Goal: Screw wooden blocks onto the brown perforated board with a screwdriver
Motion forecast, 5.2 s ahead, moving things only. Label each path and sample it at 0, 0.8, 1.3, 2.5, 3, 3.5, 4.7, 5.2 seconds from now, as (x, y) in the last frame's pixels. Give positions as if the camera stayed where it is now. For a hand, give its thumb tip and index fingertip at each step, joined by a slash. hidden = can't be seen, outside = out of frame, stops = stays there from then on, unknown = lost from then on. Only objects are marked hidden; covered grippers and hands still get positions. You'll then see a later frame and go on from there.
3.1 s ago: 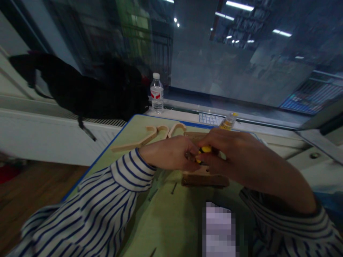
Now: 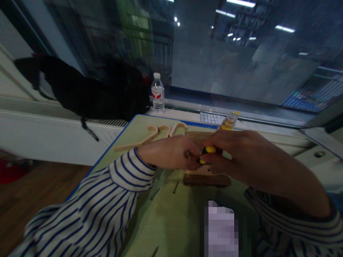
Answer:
yellow and black screwdriver: (206, 155) (205, 153) (206, 152) (202, 153) (202, 156) (202, 156) (200, 155) (198, 156)
left hand: (199, 166)/(198, 170) (200, 165)/(202, 170) (203, 167)/(201, 167) (187, 170)/(190, 170) stops
right hand: (204, 154)/(206, 156) (207, 155)/(203, 157) (202, 156)/(204, 153) (198, 157)/(199, 158) (210, 157)/(195, 155) (201, 162)/(197, 160) (198, 156)/(195, 150) (198, 161)/(190, 159)

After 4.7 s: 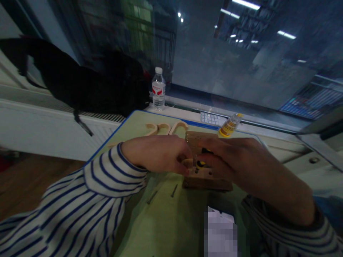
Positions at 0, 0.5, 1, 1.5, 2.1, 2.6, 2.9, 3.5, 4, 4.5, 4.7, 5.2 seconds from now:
yellow and black screwdriver: (204, 158) (203, 160) (203, 159) (207, 164) (210, 161) (207, 164) (207, 160) (207, 159) (209, 161) (208, 160) (206, 161) (207, 163)
left hand: (188, 172)/(190, 174) (187, 171)/(189, 174) (189, 171)/(190, 174) (189, 175)/(192, 162) (189, 174)/(193, 161) (188, 175)/(193, 161) (189, 175)/(193, 162) (189, 173)/(193, 160) (189, 175)/(194, 162) (188, 173)/(192, 159) (189, 173)/(192, 159) (189, 177)/(193, 163)
right hand: (203, 159)/(198, 152) (203, 165)/(194, 162) (205, 168)/(197, 162) (208, 167)/(204, 163) (210, 165)/(212, 160) (208, 172)/(200, 159) (205, 167)/(204, 150) (211, 169)/(207, 144) (210, 173)/(208, 149) (208, 169)/(207, 147) (209, 171)/(202, 150) (209, 173)/(204, 152)

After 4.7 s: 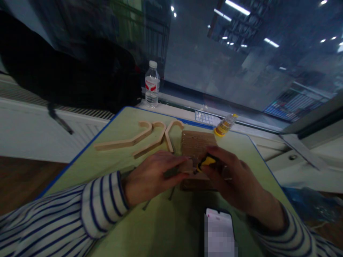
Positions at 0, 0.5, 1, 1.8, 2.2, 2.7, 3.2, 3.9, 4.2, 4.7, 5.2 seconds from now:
yellow and black screwdriver: (207, 162) (208, 164) (209, 160) (206, 162) (208, 162) (213, 160) (212, 157) (212, 155) (211, 156) (209, 154) (211, 158)
left hand: (187, 174)/(190, 160) (187, 179)/(191, 164) (187, 177)/(191, 162) (186, 176)/(191, 161) (203, 179)/(205, 159) (209, 171)/(203, 169) (206, 169)/(207, 167) (208, 165)/(206, 160) (205, 166)/(208, 167) (205, 168)/(201, 159) (204, 170)/(201, 168)
right hand: (209, 172)/(204, 151) (209, 174)/(205, 153) (207, 169)/(209, 145) (206, 172)/(203, 150) (218, 166)/(206, 147) (215, 164)/(210, 164) (212, 160)/(214, 161) (217, 161)/(203, 149) (211, 162)/(208, 160) (208, 161)/(202, 152) (213, 162)/(204, 155)

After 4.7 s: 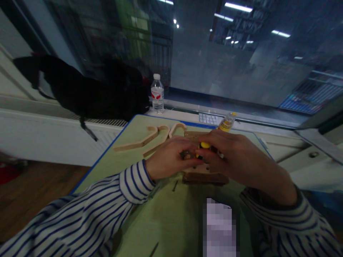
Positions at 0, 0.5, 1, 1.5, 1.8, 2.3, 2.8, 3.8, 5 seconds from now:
left hand: (202, 163)/(200, 155) (201, 164)/(199, 163) (204, 165)/(199, 160) (202, 164)/(200, 164) (202, 164)/(201, 167) (205, 165)/(203, 165) (199, 164)/(201, 166) (196, 165)/(192, 168) (200, 167)/(200, 168)

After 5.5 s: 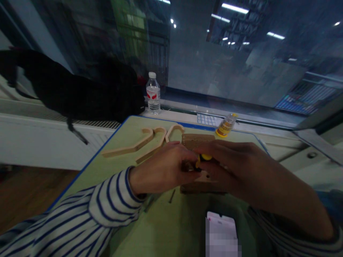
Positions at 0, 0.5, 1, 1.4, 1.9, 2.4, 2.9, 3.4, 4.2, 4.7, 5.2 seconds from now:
left hand: (200, 174)/(199, 177) (201, 175)/(201, 174) (199, 174)/(197, 177) (199, 174)/(199, 177) (203, 174)/(199, 177) (200, 175)/(201, 178) (204, 173)/(198, 174) (199, 172)/(201, 170) (200, 174)/(196, 177) (202, 173)/(200, 174) (198, 173)/(195, 179)
right hand: (205, 165)/(196, 160) (200, 164)/(198, 160) (206, 165)/(196, 159) (202, 162)/(199, 159) (212, 166)/(201, 163) (210, 162)/(204, 161) (209, 168)/(198, 161) (205, 161)/(203, 154) (206, 163)/(197, 157) (203, 163)/(199, 156) (206, 164)/(198, 161)

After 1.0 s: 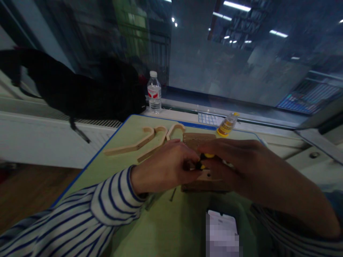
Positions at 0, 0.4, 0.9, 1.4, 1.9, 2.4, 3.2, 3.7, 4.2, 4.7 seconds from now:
left hand: (200, 172)/(198, 176) (200, 173)/(200, 176) (205, 173)/(200, 175) (201, 173)/(202, 177) (205, 172)/(199, 173) (200, 171)/(202, 169) (201, 172)/(197, 175) (204, 172)/(201, 172) (199, 171)/(196, 177) (205, 173)/(196, 173)
right hand: (208, 163)/(197, 158) (203, 161)/(200, 158) (214, 164)/(202, 162) (211, 161)/(205, 159) (210, 166)/(199, 160) (206, 160)/(204, 153) (207, 162)/(198, 156) (204, 161)/(200, 155) (207, 163)/(199, 159) (205, 163)/(201, 157)

